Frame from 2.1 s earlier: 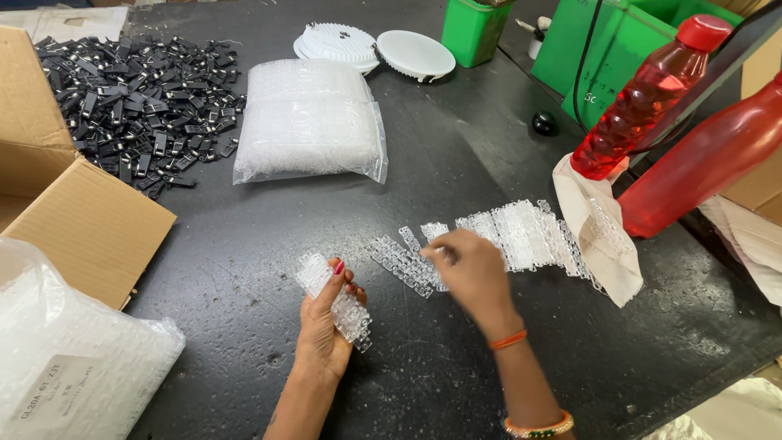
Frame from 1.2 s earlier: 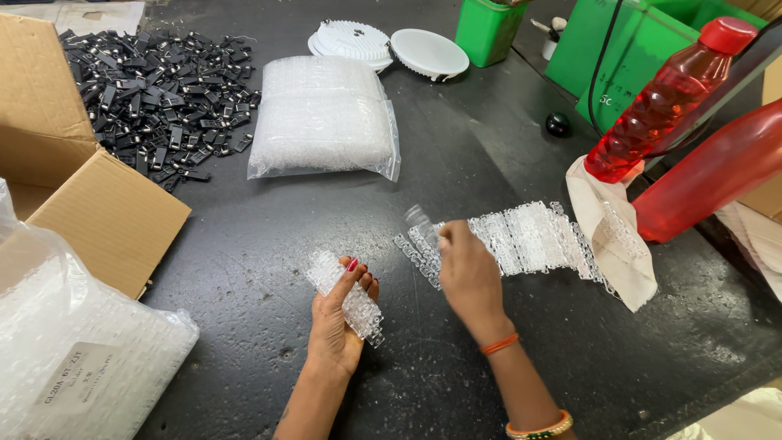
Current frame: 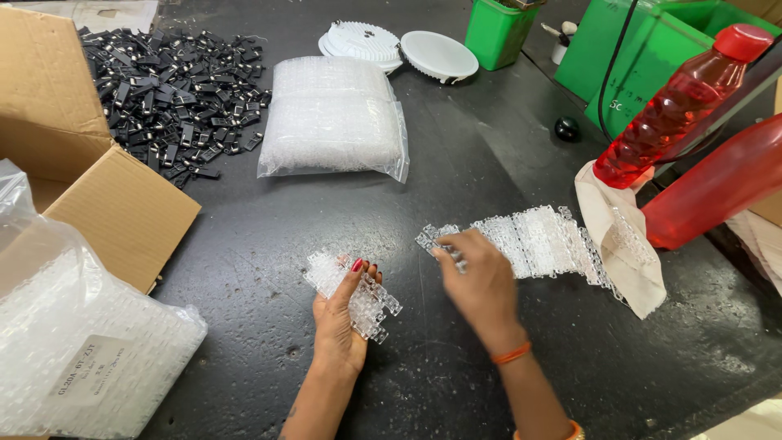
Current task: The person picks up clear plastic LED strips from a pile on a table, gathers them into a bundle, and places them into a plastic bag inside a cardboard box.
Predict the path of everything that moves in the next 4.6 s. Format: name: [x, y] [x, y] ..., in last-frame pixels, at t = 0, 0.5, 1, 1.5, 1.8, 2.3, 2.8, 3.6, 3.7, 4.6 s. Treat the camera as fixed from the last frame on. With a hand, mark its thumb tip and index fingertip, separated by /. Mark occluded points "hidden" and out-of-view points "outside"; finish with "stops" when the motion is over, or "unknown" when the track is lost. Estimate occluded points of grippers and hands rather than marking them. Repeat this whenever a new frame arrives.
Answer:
left hand: [361, 270]/[348, 269] [360, 268]/[352, 266] [365, 268]/[354, 262] [368, 271]/[370, 263] [348, 268]/[354, 262] [351, 270]/[350, 261] [356, 271]/[348, 262] [363, 274]/[357, 267] [366, 273]/[362, 265] [354, 276]/[317, 282]
right hand: [432, 258]/[436, 248] [458, 249]/[471, 250] [487, 233]/[477, 224] [379, 287]/[370, 246] [371, 284]/[366, 246] [441, 254]/[455, 236] [452, 250]/[453, 246] [449, 247]/[452, 238] [451, 240]/[452, 228] [458, 260]/[470, 250]

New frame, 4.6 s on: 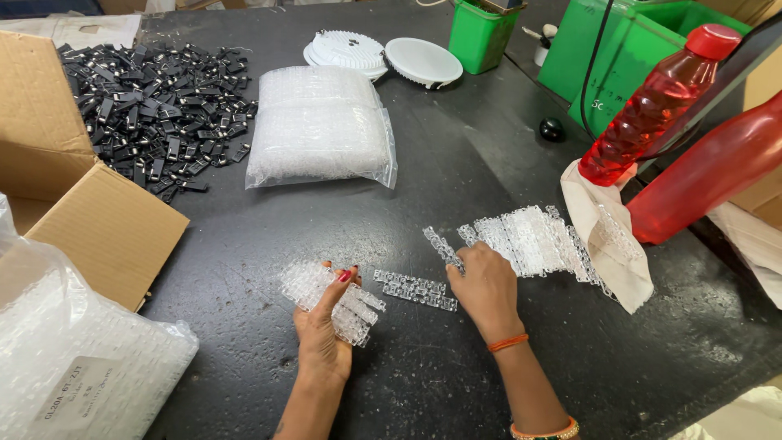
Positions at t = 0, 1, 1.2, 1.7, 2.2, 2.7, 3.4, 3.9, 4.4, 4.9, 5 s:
bundle of clear plastic strips: [332, 301] [338, 303] [341, 301] [322, 301] [326, 300] [349, 308] [333, 297] [386, 292] [396, 295] [388, 287] [388, 289]
clear plastic LED strip: [444, 249] [385, 255] [355, 276] hidden hidden hidden hidden hidden hidden hidden hidden
clear plastic LED strip: [411, 282] [411, 282] [411, 282] [404, 281] [400, 282] [400, 265] hidden hidden hidden hidden hidden
left hand: [347, 284]/[311, 292] [352, 285]/[323, 290] [360, 283]/[328, 293] [333, 277]/[331, 268] [335, 278]/[330, 271] [360, 284]/[345, 276] [361, 287]/[330, 268] [397, 314]/[380, 277] [405, 319]/[366, 251] [407, 331]/[338, 250] [399, 335]/[335, 246]
right hand: [450, 265]/[462, 254] [386, 270]/[383, 256] [366, 288]/[361, 272] [412, 300]/[414, 273] [410, 290]/[414, 273] [402, 268]/[401, 245] [387, 277]/[376, 263] [358, 306]/[374, 249] [367, 289]/[387, 253] [355, 299]/[392, 235] [360, 298]/[389, 240]

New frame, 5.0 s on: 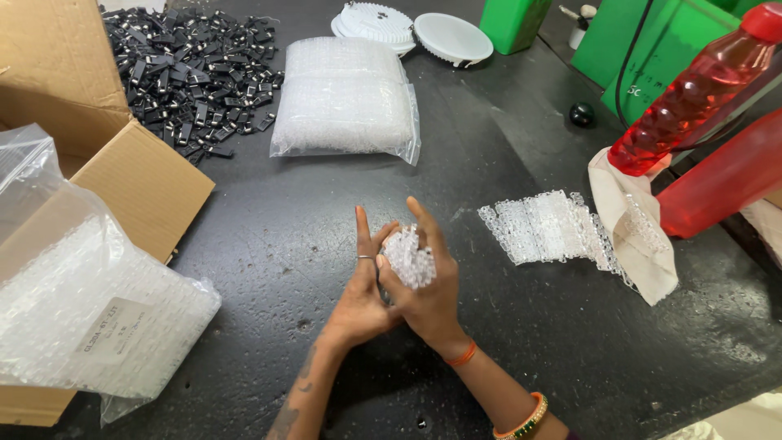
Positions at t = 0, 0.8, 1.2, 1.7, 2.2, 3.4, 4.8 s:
bundle of clear plastic strips: [408, 257] [392, 270] [384, 277] [150, 98] outside hidden hidden
labelled plastic zip bag of strips: [92, 287] [92, 287] [92, 287] [92, 287] [4, 315] outside [179, 310]
left hand: [415, 303]/[358, 210] [416, 263]/[414, 224] [406, 274]/[390, 232] outside outside outside [265, 200]/[267, 173]
right hand: [381, 263]/[413, 207] [363, 286]/[372, 242] [362, 292]/[366, 249] [133, 176]/[132, 114] outside outside/[31, 210] [498, 266]/[511, 246]

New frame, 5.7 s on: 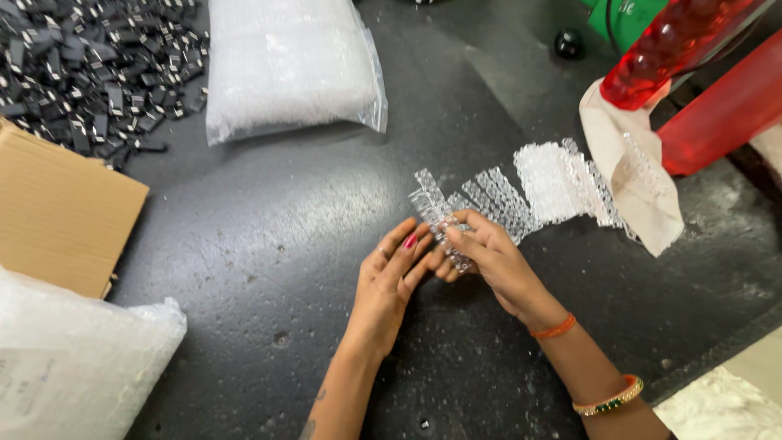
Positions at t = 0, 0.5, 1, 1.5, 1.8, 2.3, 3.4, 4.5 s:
bundle of clear plastic strips: [440, 220] [408, 257] [392, 250] [354, 256] [356, 264] [381, 270] [389, 270] [391, 275]
left hand: [408, 243]/[415, 223] [386, 243]/[403, 232] [359, 242]/[386, 235] [357, 242]/[358, 231] [361, 251]/[357, 241] [376, 248]/[391, 240] [402, 253]/[395, 239] [394, 245]/[395, 248]
right hand: [451, 232]/[437, 233] [415, 278]/[417, 255] [427, 258]/[434, 250] [471, 245]/[494, 237] [467, 255]/[478, 250] [463, 232]/[448, 234] [477, 225]/[467, 221] [476, 255]/[493, 229]

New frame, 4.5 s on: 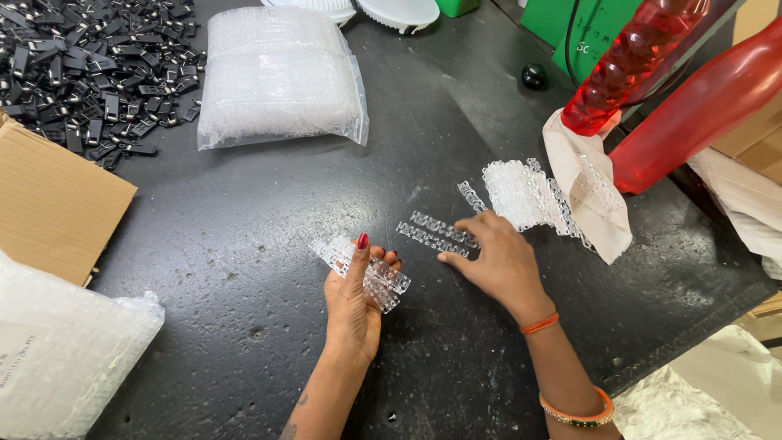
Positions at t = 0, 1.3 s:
left hand: [365, 242]/[366, 247] [386, 252]/[375, 242]
right hand: [443, 256]/[459, 232] [408, 259]/[403, 246]

